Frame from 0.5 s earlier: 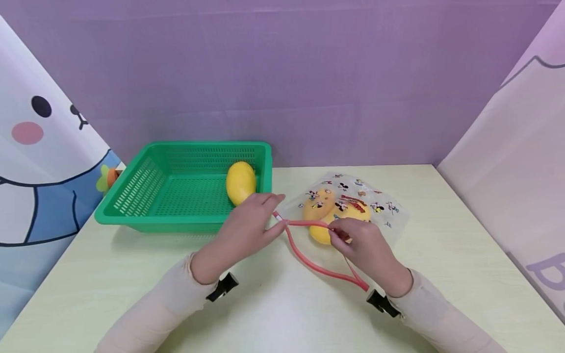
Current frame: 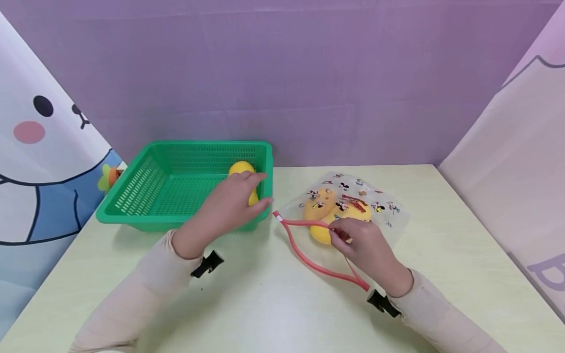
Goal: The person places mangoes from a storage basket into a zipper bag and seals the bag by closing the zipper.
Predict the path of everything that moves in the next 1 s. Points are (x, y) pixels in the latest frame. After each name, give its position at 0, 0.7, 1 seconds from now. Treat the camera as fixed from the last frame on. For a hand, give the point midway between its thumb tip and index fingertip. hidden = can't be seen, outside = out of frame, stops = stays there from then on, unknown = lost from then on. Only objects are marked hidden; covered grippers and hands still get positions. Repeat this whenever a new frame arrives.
left hand: (267, 190) (256, 170) (253, 162)

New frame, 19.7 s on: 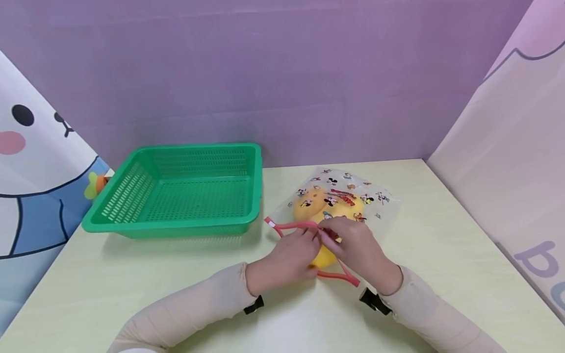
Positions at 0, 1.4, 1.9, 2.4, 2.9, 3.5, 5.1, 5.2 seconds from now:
yellow mango: (315, 255) (317, 249) (317, 247) (315, 243) stops
left hand: (320, 254) (319, 252) (319, 249) (318, 245) (319, 244) (318, 241) (322, 232) (323, 234)

